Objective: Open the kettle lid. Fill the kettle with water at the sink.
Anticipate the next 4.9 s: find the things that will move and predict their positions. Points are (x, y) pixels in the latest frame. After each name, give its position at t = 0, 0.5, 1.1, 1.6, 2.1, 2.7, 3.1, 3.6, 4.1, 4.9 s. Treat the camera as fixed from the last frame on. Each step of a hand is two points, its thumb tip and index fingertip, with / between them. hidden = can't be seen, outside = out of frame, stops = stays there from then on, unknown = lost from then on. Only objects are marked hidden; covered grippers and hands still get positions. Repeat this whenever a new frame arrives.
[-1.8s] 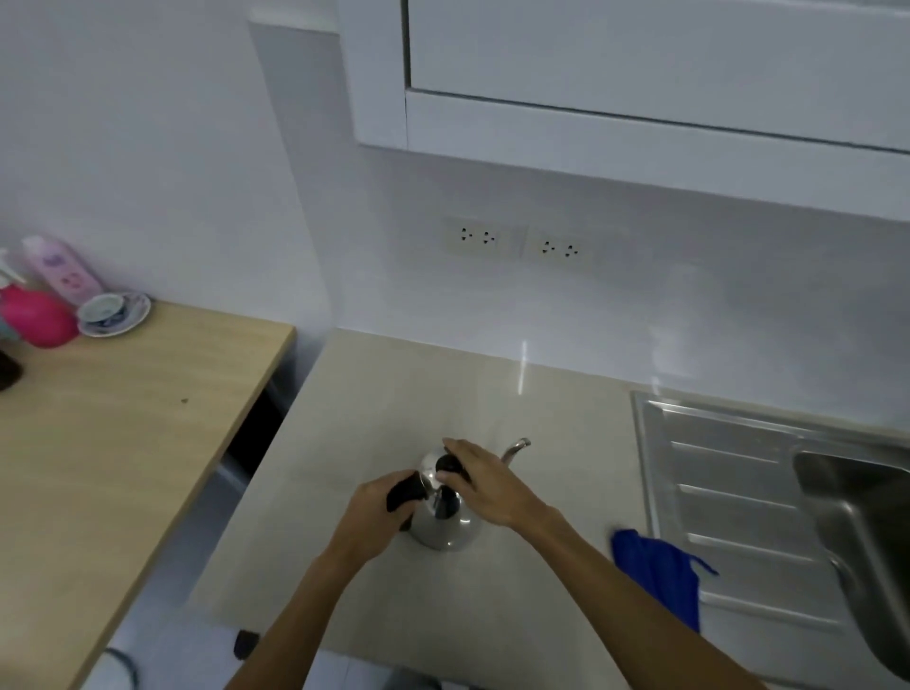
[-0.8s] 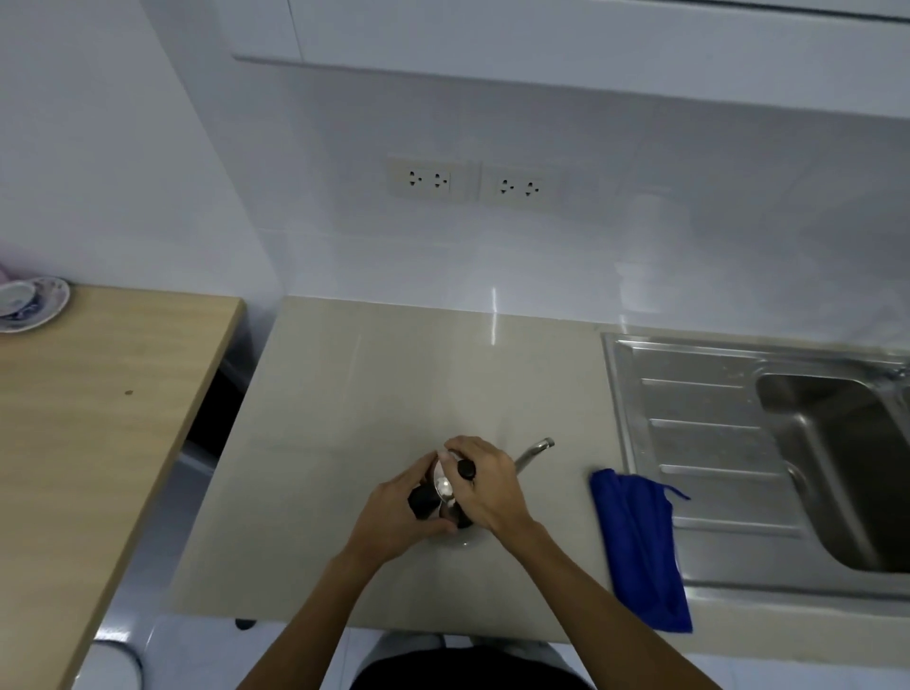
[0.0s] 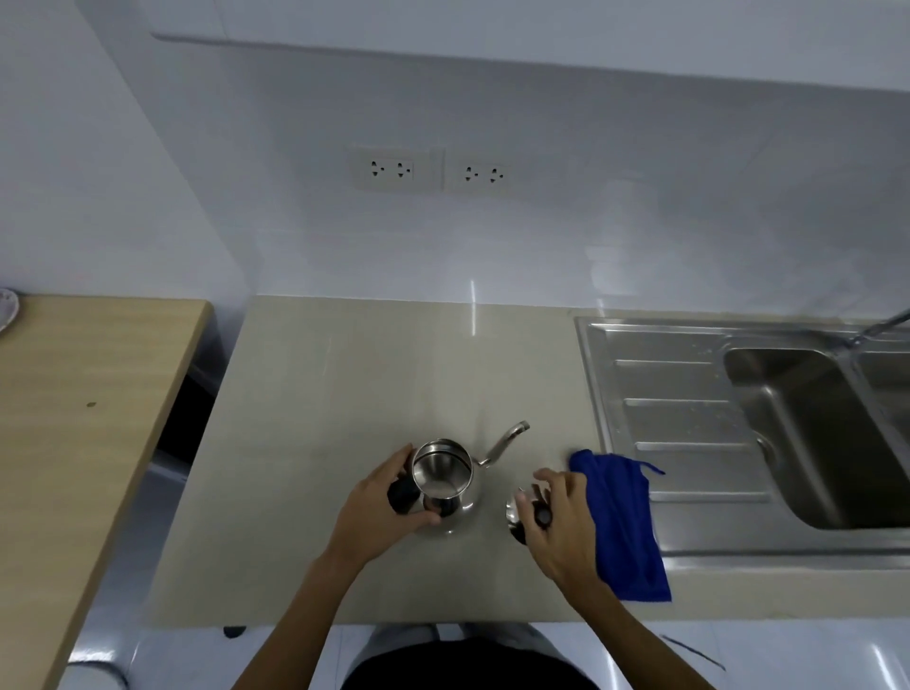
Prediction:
steel gooseneck kettle: (445, 488) (445, 491) (441, 492) (600, 502) (896, 572) outside outside (908, 411) outside (909, 372)
steel kettle lid with black knob: (530, 515) (511, 527) stops
left hand: (440, 518)/(416, 448) (407, 509)/(390, 502) (402, 476)/(384, 519) (569, 472)/(530, 505) (854, 530)/(857, 573) outside outside (902, 411)/outside (907, 381)/outside (886, 371)/(900, 399)
right hand: (522, 495)/(535, 482) (498, 520)/(512, 506) (486, 453)/(483, 449) (652, 479)/(646, 482) outside outside outside/(903, 411) outside/(901, 340) (898, 356)/(888, 318) (880, 337)/(850, 309)

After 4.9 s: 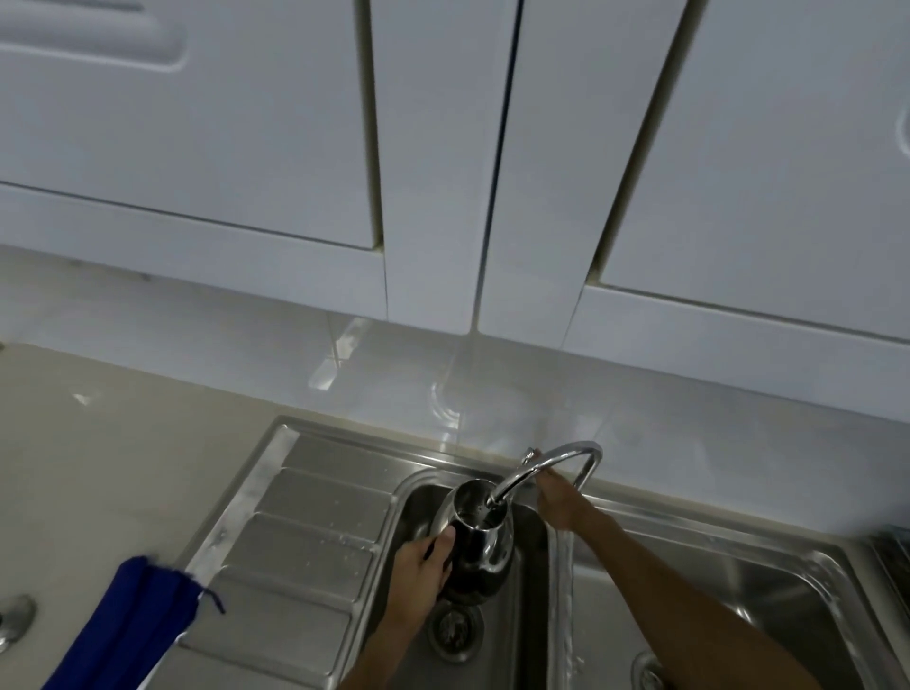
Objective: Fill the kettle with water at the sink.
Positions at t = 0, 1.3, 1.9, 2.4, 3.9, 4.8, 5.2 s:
steel gooseneck kettle: (475, 538) (469, 551) stops
left hand: (450, 530)/(443, 570) (435, 532)/(433, 568) (435, 533)/(435, 567) (434, 534)/(434, 569) (436, 539)/(435, 572) (433, 540)/(434, 572) (441, 536)/(434, 573)
right hand: (546, 496)/(527, 456) (522, 509)/(520, 504) stops

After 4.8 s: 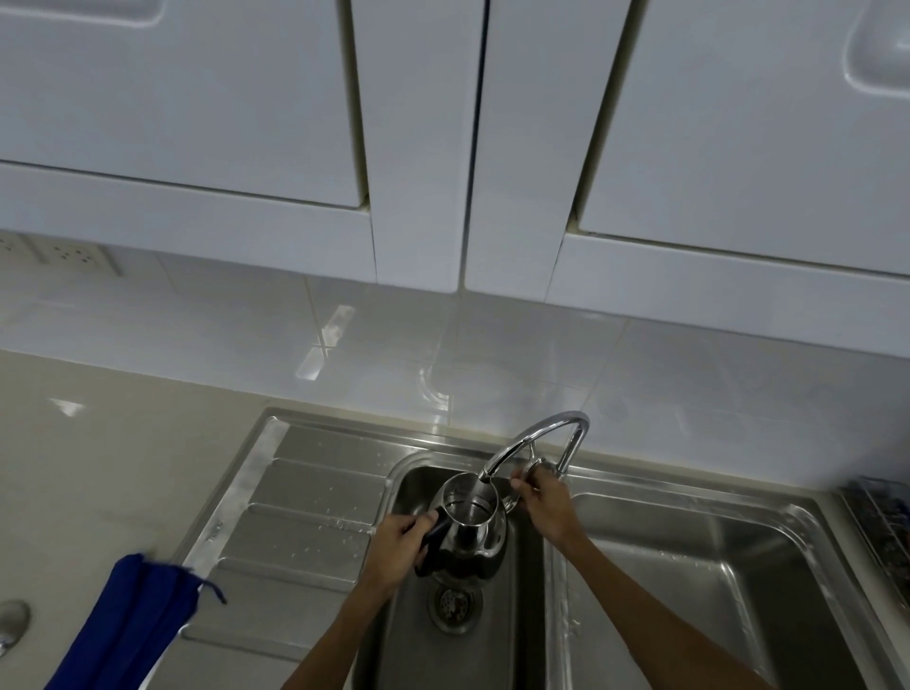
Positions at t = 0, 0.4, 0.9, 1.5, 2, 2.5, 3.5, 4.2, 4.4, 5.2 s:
left hand: (430, 515)/(432, 545) (437, 510)/(432, 545) (433, 514)/(433, 547) (433, 516)/(431, 548) (432, 517)/(432, 548) (433, 517)/(432, 548) (437, 516)/(435, 551) (443, 512)/(435, 560) stops
right hand: (514, 483)/(512, 481) (515, 484)/(512, 480) (516, 483)/(515, 480) (516, 484)/(514, 480) (516, 485)/(514, 481) (516, 486)/(514, 482) (518, 487)/(516, 484) (543, 478)/(529, 459) (543, 476)/(530, 446) (535, 460)/(526, 454)

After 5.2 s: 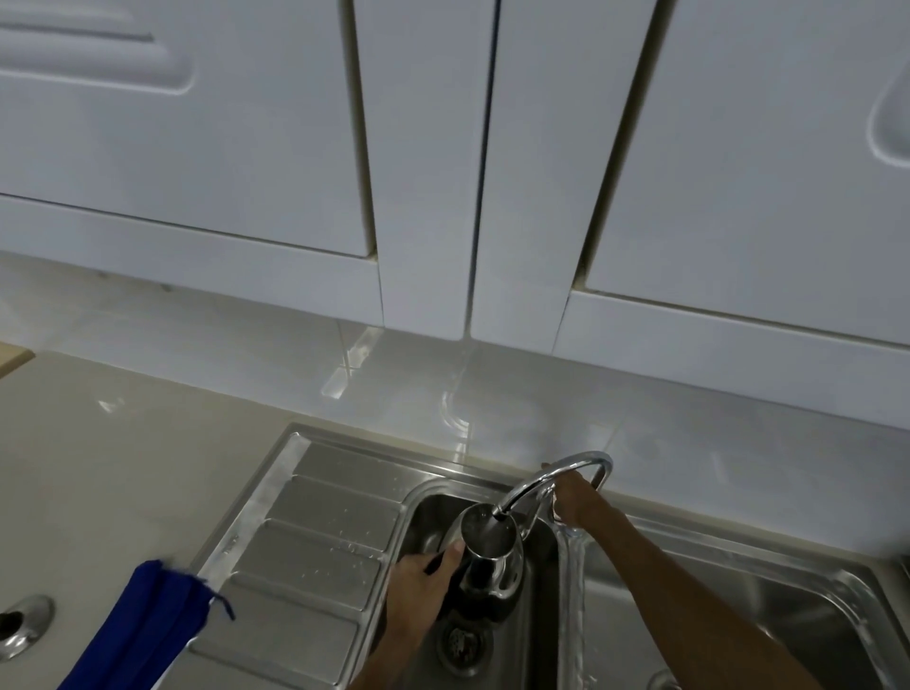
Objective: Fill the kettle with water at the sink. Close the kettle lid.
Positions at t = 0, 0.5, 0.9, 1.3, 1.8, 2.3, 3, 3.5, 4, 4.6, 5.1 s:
steel gooseneck kettle: (485, 561) (487, 562) (485, 560) (483, 559) (484, 561) (485, 563) (452, 626) outside outside outside outside
left hand: (459, 544)/(442, 592) (463, 542)/(443, 590) (462, 541)/(439, 588) (459, 539)/(437, 587) (458, 539)/(440, 588) (460, 540)/(450, 591) (420, 599)/(399, 661) (119, 673)/outside outside outside outside
right hand: (555, 498)/(546, 491) (566, 500)/(548, 477) (564, 501)/(548, 476) (565, 505)/(549, 480) (577, 519)/(553, 482) (559, 509)/(550, 502) (522, 569)/(518, 568) (301, 615)/(299, 619) (17, 615)/(10, 621) outside outside

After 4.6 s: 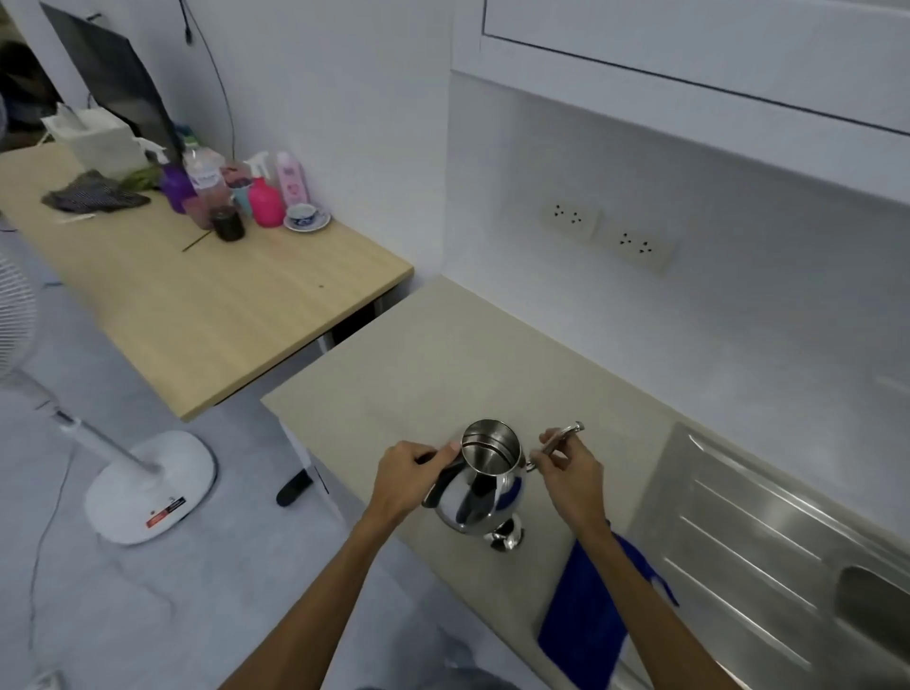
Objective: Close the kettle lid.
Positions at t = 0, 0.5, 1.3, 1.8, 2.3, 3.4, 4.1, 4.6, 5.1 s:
steel gooseneck kettle: (481, 478) (452, 431) (455, 400) (457, 404) (459, 408) (446, 411) stops
steel kettle lid with black knob: (503, 532) (503, 532) (503, 532) (503, 532) (502, 524) (469, 392) stops
left hand: (460, 440)/(417, 481) (439, 393)/(400, 422) (445, 374)/(411, 392) (445, 380)/(413, 388) (445, 382)/(412, 398) (438, 376)/(415, 402) stops
right hand: (534, 453)/(540, 441) (530, 397)/(515, 408) (530, 379)/(518, 394) (505, 415)/(519, 409) (487, 526)/(507, 514) (465, 388)/(469, 374) (465, 387)/(471, 368) (458, 381)/(474, 370) (458, 365)/(465, 363)

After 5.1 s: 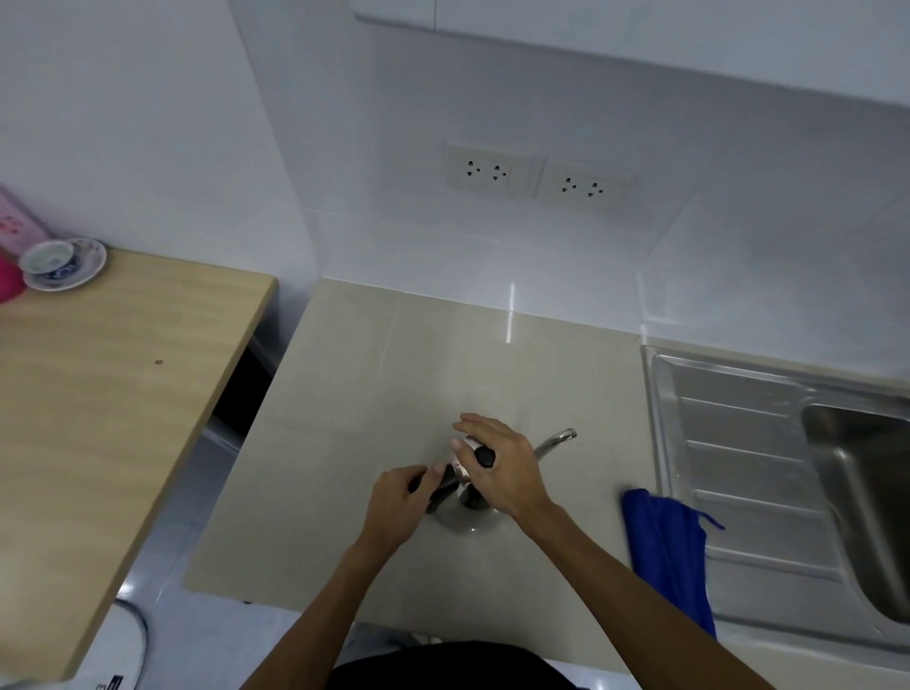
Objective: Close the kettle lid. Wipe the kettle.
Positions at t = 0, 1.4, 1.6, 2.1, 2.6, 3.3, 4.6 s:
steel gooseneck kettle: (468, 495) (479, 496) (496, 495) (522, 489) (536, 493) (538, 490) (530, 491)
steel kettle lid with black knob: (479, 458) (481, 451) (497, 449) (517, 462) (524, 465) (520, 457) (515, 455)
blue cloth: (668, 556) (668, 556) (668, 556) (668, 556) (685, 566) (556, 483) (572, 511)
left hand: (438, 463)/(420, 503) (451, 472)/(434, 521) (474, 498)/(476, 544) (514, 516)/(530, 555) (509, 463)/(491, 460) (538, 439)/(521, 428) (528, 440)/(521, 429)
right hand: (456, 439)/(456, 424) (452, 452)/(451, 421) (465, 459)/(471, 415) (577, 481)/(588, 462) (645, 540)/(661, 518) (558, 447)/(541, 439) (545, 516)/(569, 495)

